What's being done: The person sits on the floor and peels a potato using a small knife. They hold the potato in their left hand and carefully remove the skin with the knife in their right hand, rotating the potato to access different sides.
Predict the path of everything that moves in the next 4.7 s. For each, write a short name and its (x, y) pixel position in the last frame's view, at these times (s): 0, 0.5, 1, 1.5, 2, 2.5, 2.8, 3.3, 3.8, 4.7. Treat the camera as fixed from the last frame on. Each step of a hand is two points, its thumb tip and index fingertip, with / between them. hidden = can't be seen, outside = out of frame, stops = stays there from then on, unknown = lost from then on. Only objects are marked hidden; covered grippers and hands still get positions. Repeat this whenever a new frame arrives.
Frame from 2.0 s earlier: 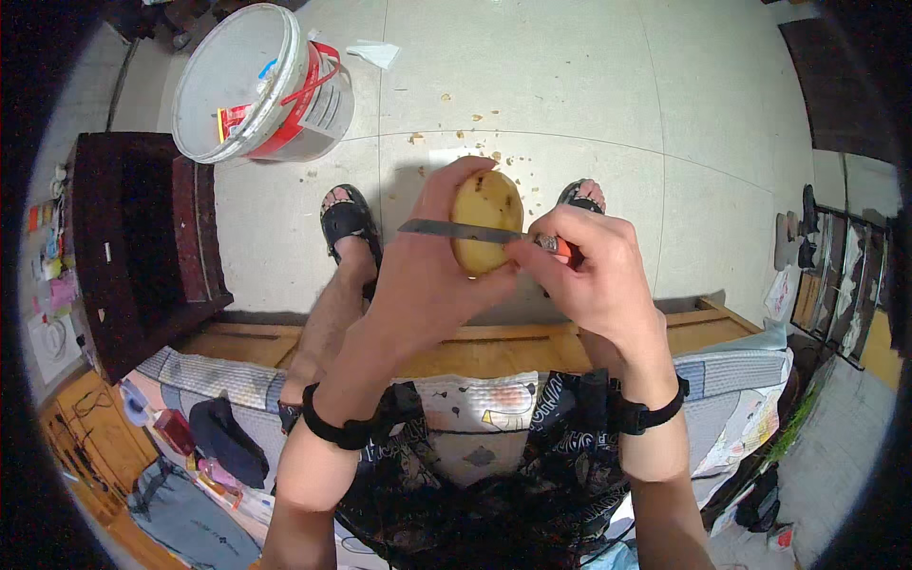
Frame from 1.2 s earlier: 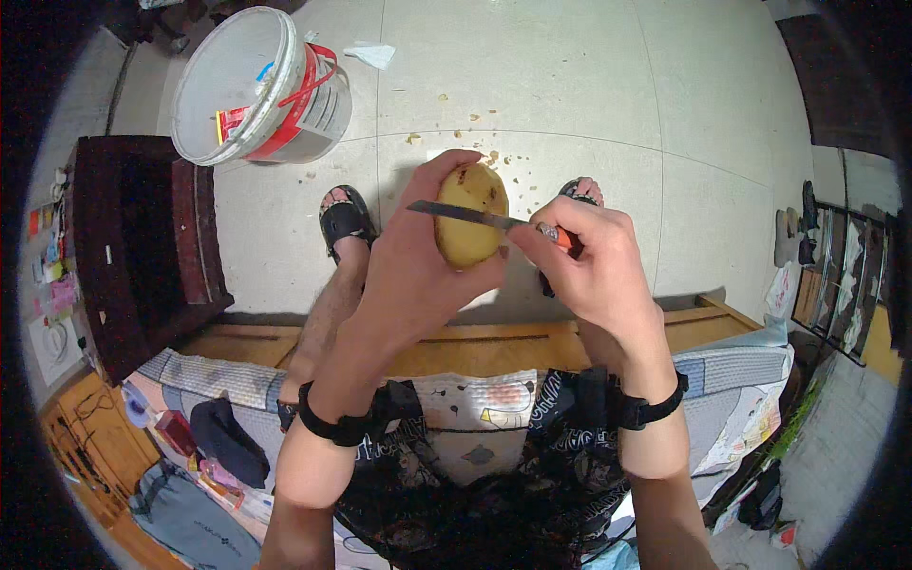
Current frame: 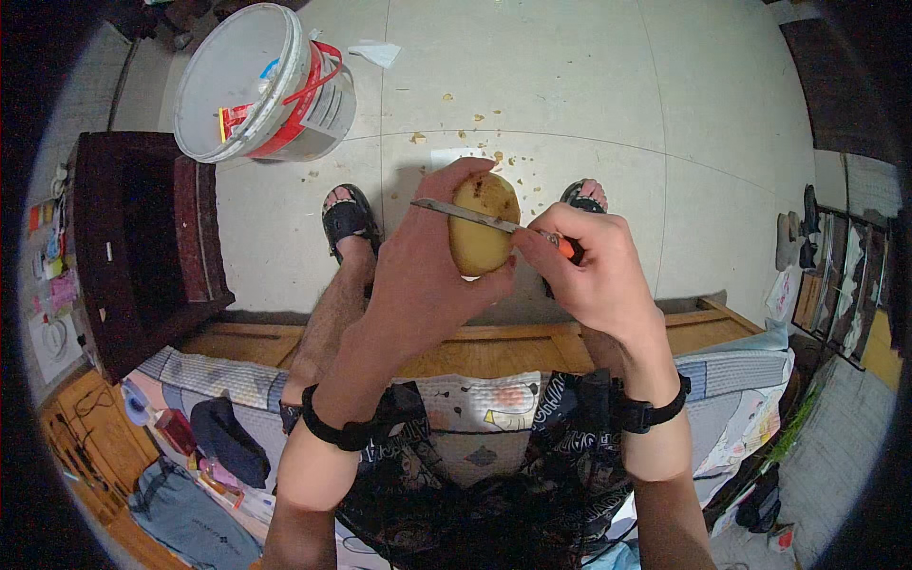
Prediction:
yellow potato: (483, 224) (482, 223) (476, 221) (479, 218) (465, 212) (457, 212) (455, 210) (489, 217) (483, 215) (466, 203)
small knife with orange handle: (503, 225) (504, 227) (516, 219) (578, 157) (553, 160) (547, 167) (549, 162) (523, 223) (508, 235) (508, 221)
left hand: (505, 261)/(480, 168) (505, 257)/(477, 165) (502, 256)/(474, 160) (506, 258)/(472, 161) (483, 239)/(484, 153) (458, 236)/(478, 150) (459, 231)/(478, 142) (521, 266)/(499, 159) (519, 261)/(479, 154) (512, 244)/(447, 149)
right hand: (511, 240)/(544, 253) (513, 242)/(546, 256) (522, 232)/(548, 246) (576, 174)/(573, 193) (565, 185)/(538, 221) (555, 189)/(558, 198) (556, 188)/(565, 191) (529, 238)/(546, 228) (515, 251)/(538, 244) (516, 236)/(533, 238)

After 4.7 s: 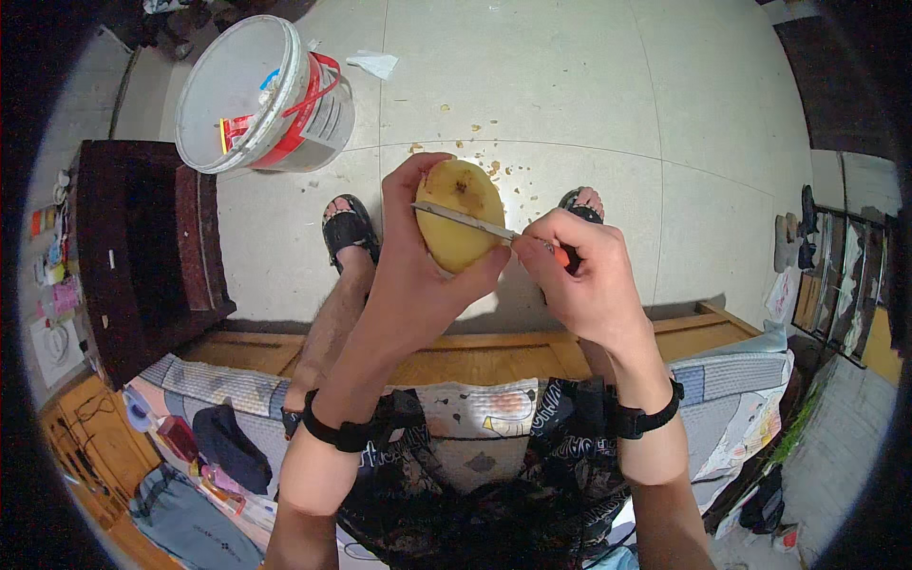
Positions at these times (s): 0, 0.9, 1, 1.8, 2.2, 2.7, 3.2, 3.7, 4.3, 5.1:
yellow potato: (460, 215) (474, 220) (476, 223) (480, 231) (467, 226) (480, 241) (479, 236) (487, 239) (478, 228) (458, 212)
small knife with orange handle: (502, 232) (505, 229) (506, 233) (496, 236) (507, 240) (503, 240) (519, 227) (536, 193) (607, 176) (499, 187)
left hand: (506, 254)/(442, 162) (505, 268)/(459, 160) (505, 270)/(465, 163) (505, 282)/(477, 170) (492, 278)/(457, 163) (497, 293)/(479, 179) (494, 286)/(469, 162) (502, 287)/(476, 179) (489, 267)/(461, 172) (429, 206)/(453, 159)
right hand: (510, 247)/(527, 248) (514, 248)/(527, 255) (511, 252)/(526, 257) (510, 255)/(534, 257) (522, 255)/(544, 262) (515, 256)/(539, 258) (527, 248)/(533, 258) (523, 236)/(535, 212) (560, 203)/(556, 198) (498, 224)/(513, 227)

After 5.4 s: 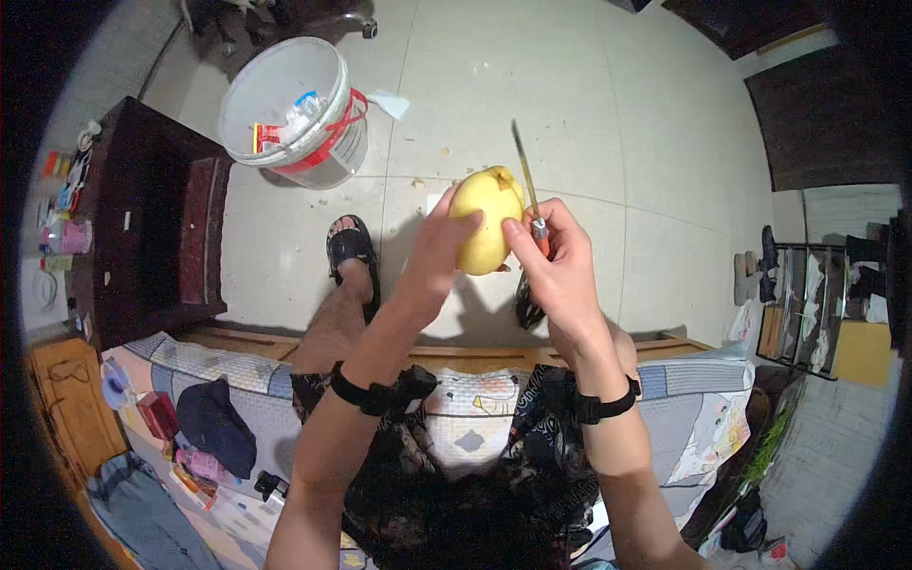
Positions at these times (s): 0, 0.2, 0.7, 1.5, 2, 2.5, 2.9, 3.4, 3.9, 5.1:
yellow potato: (486, 219) (505, 240) (524, 465) (520, 544) (528, 464) (543, 199) (520, 190) (519, 179) (513, 180) (508, 185)
small knife with orange handle: (532, 194) (573, 214) (613, 446) (586, 539) (585, 463) (604, 197) (555, 180) (534, 187) (530, 192) (525, 188)
left hand: (479, 213)/(495, 182) (520, 270)/(505, 196) (556, 502)/(525, 423) (532, 556)/(509, 525) (487, 509)/(523, 371) (519, 163)/(533, 140) (532, 192)/(521, 158) (537, 187)/(522, 147) (537, 198)/(517, 148) (533, 199)/(515, 151)
right hand: (506, 222)/(515, 228) (540, 245)/(545, 255) (569, 471)/(564, 465) (578, 553)/(576, 548) (584, 479)/(594, 474) (590, 219)/(597, 218) (552, 194)/(564, 189) (541, 198)/(562, 188) (536, 203)/(560, 200) (532, 199)/(556, 201)

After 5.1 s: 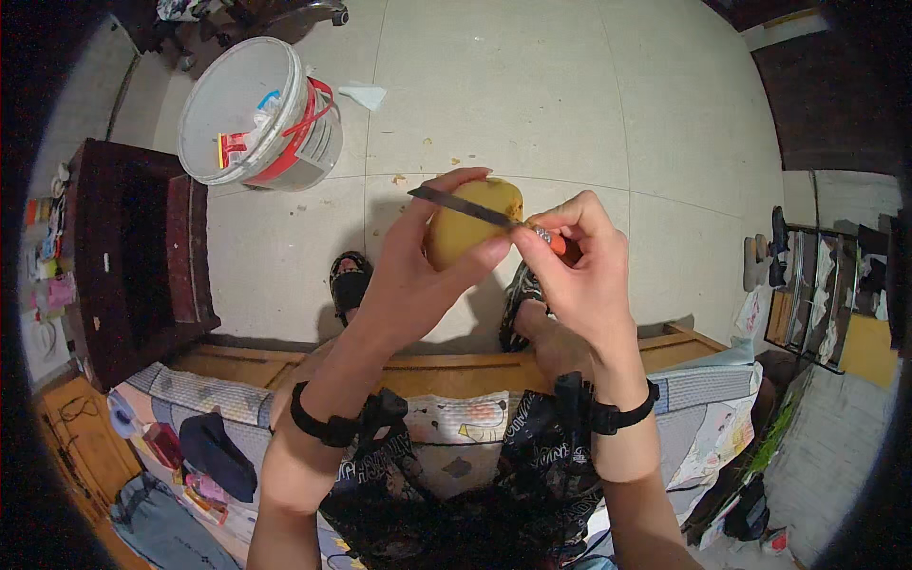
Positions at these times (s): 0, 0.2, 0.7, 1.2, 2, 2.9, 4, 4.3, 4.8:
yellow potato: (473, 224) (469, 228) (464, 228) (472, 233) (476, 239) (472, 247) (468, 253) (467, 248) (459, 242)
small knife with orange handle: (499, 219) (533, 202) (506, 222) (491, 217) (515, 204) (496, 228) (503, 229) (506, 221) (514, 212)
left hand: (505, 243)/(483, 172) (499, 250)/(472, 177) (472, 213)/(468, 172) (472, 213)/(473, 177) (475, 221)/(479, 192) (482, 234)/(482, 198) (467, 240)/(481, 209) (464, 237)/(472, 205) (470, 245)/(462, 194)
right hand: (508, 235)/(539, 233) (537, 220)/(562, 224) (513, 234)/(539, 230) (502, 234)/(533, 230) (520, 223)/(546, 224) (505, 244)/(539, 241) (511, 243)/(545, 236) (516, 235)/(548, 234) (525, 227)/(546, 231)

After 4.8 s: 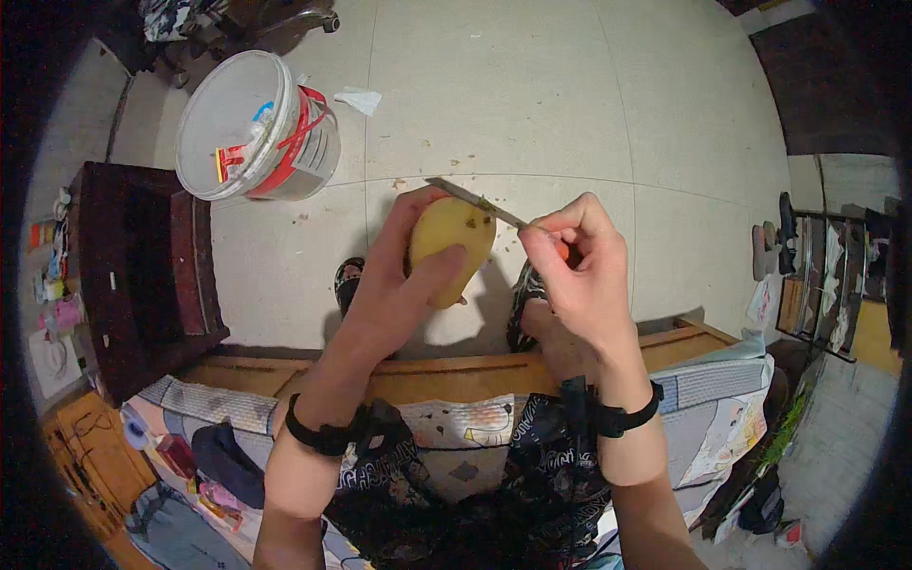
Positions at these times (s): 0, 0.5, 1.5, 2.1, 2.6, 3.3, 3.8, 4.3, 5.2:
small knife with orange handle: (506, 217) (482, 237) (526, 204) (494, 234) (493, 235) (520, 203) (529, 183) (522, 192) (515, 199)
left hand: (460, 253)/(452, 201) (491, 268)/(464, 188) (490, 278)/(458, 194) (497, 276)/(457, 192) (495, 279)/(451, 192) (480, 285)/(454, 189) (476, 270)/(442, 192) (458, 251)/(445, 187) (473, 271)/(446, 184)
right hand: (517, 232)/(540, 235) (492, 252)/(528, 242) (529, 222)/(550, 228) (500, 247)/(530, 242) (498, 247)/(529, 246) (499, 243)/(508, 214) (513, 214)/(513, 208) (500, 231)/(508, 223) (480, 249)/(497, 225)

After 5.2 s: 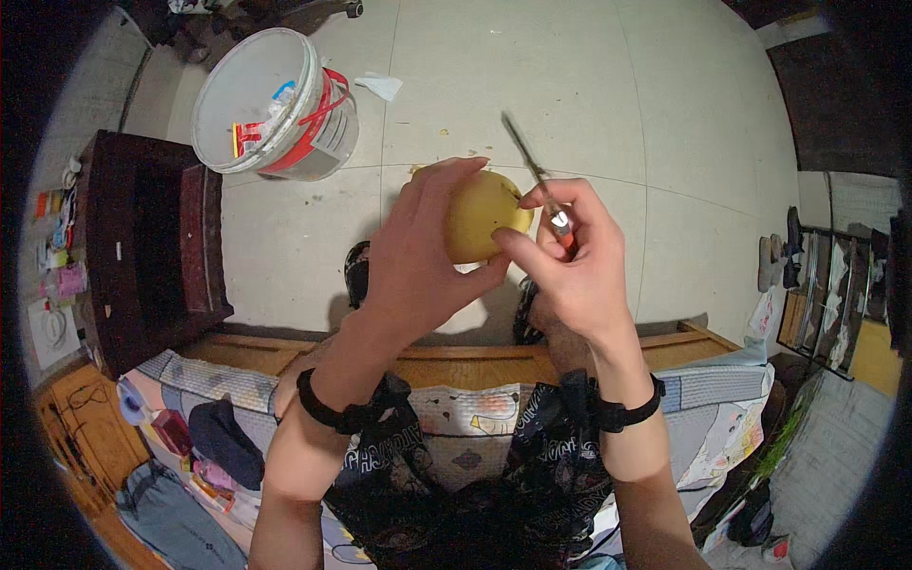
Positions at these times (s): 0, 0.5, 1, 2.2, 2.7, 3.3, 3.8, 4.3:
yellow potato: (484, 218) (478, 215) (476, 221) (475, 202) (477, 221) (478, 224) (478, 227) (470, 222)
small knife with orange handle: (542, 184) (619, 166) (567, 182) (539, 207) (493, 240) (491, 243) (493, 241) (510, 227)
left hand: (494, 252)/(475, 165) (503, 238)/(472, 167) (451, 184)/(469, 184) (509, 234)/(466, 155) (512, 265)/(475, 175) (513, 263)/(476, 178) (517, 266)/(479, 185) (509, 261)/(467, 182)
right hand: (505, 230)/(523, 208) (577, 171)/(571, 147) (519, 210)/(501, 176) (521, 224)/(511, 168) (506, 246)/(531, 246) (525, 224)/(537, 244) (525, 221)/(537, 238) (539, 211)/(553, 232)

